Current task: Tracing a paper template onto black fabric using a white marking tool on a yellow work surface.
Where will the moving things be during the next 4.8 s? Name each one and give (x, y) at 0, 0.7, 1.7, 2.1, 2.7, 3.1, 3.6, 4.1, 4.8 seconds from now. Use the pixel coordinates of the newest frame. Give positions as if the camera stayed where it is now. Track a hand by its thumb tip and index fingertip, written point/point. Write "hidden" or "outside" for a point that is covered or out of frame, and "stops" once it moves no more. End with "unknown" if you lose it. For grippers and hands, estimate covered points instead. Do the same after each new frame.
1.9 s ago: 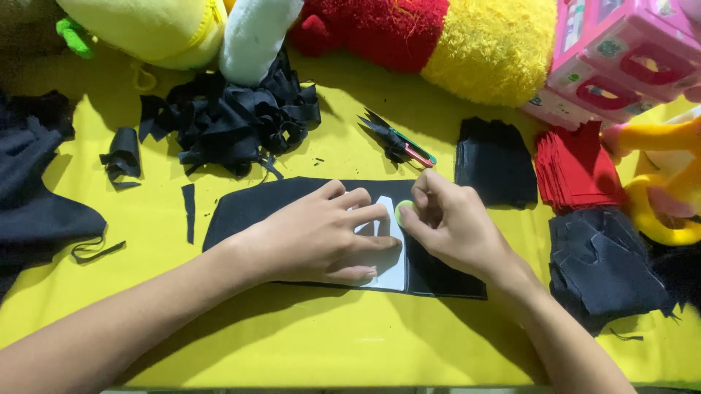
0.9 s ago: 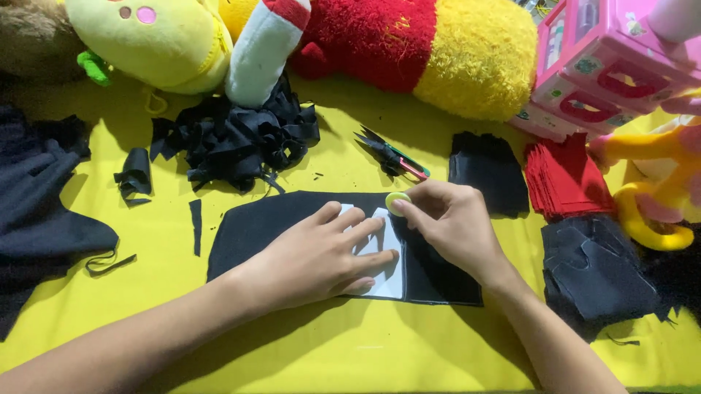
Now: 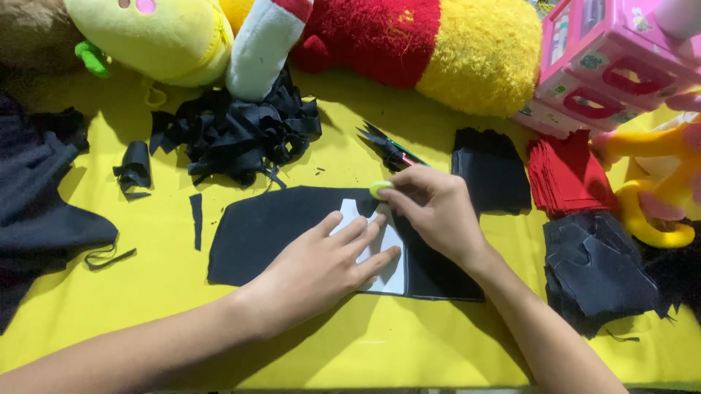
round pale green tailor's chalk: (381, 190) (379, 203) (363, 215) (361, 209) (360, 201) (368, 193) (355, 191) (353, 191) (364, 167)
left hand: (361, 268)/(395, 245) (353, 273)/(397, 247) (357, 275)/(390, 249) (354, 277)/(385, 249) (345, 273)/(364, 263) (353, 275)/(387, 249) (358, 278)/(391, 242) (354, 279)/(384, 246) (353, 281)/(396, 247)
right hand: (381, 192)/(381, 189) (402, 208)/(381, 197) (386, 221)/(379, 218) (363, 209)/(386, 226) (361, 202)/(363, 212) (367, 186)/(372, 196) (353, 190)/(354, 191) (354, 191)/(351, 190) (365, 173)/(361, 167)

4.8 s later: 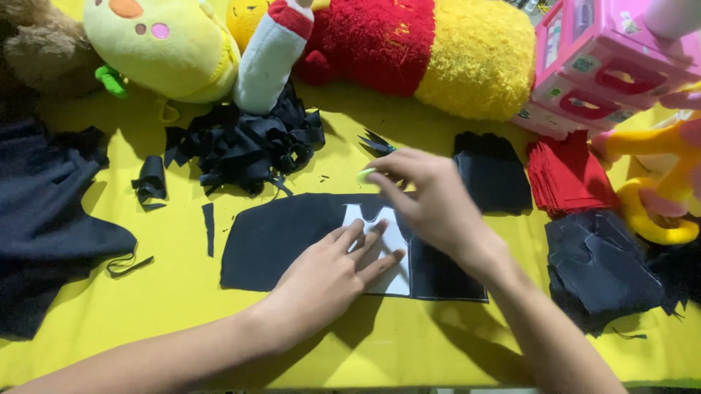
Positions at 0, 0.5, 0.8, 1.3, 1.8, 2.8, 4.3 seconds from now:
round pale green tailor's chalk: (367, 175) (404, 188) (405, 188) (407, 192) (406, 193) (397, 195) (329, 236)
left hand: (360, 285)/(401, 250) (370, 285)/(400, 252) (397, 283)/(404, 250) (403, 279)/(405, 252) (409, 284)/(404, 251) (408, 285)/(405, 250) (411, 291)/(409, 260)
right hand: (367, 180)/(364, 175) (403, 185)/(403, 186) (404, 187)/(402, 183) (403, 190)/(402, 188) (403, 191)/(400, 188) (402, 202)/(396, 192) (350, 236)/(327, 233)

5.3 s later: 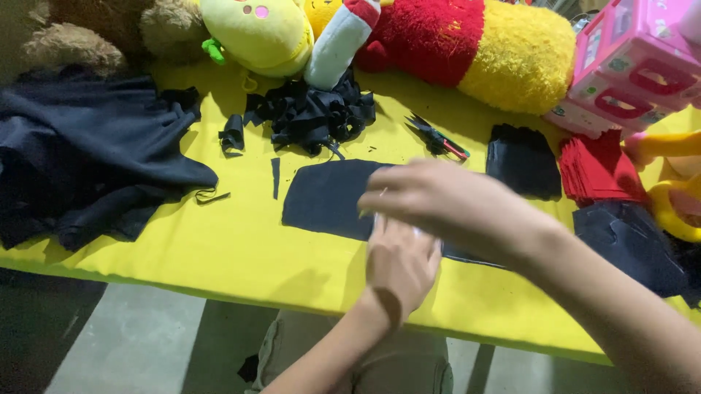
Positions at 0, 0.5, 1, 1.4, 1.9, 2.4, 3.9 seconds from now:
white paper template: (405, 228) (405, 228) (405, 228) (405, 228) (395, 200) (383, 196) (338, 189)
round pale green tailor's chalk: (363, 212) (447, 249) (432, 247) (456, 198) (481, 148) (460, 162) hidden
left hand: (440, 240)/(439, 219) (420, 231)/(435, 213) (417, 232)/(433, 215) (415, 231)/(431, 215) (406, 230)/(413, 198) (399, 219)/(405, 175) (355, 165)/(364, 158)
right hand: (397, 213)/(366, 210) (452, 261)/(449, 246) (440, 257)/(438, 252) (374, 248)/(361, 236) (481, 146)/(478, 137) (460, 160)/(454, 149) (460, 172)/(448, 145)

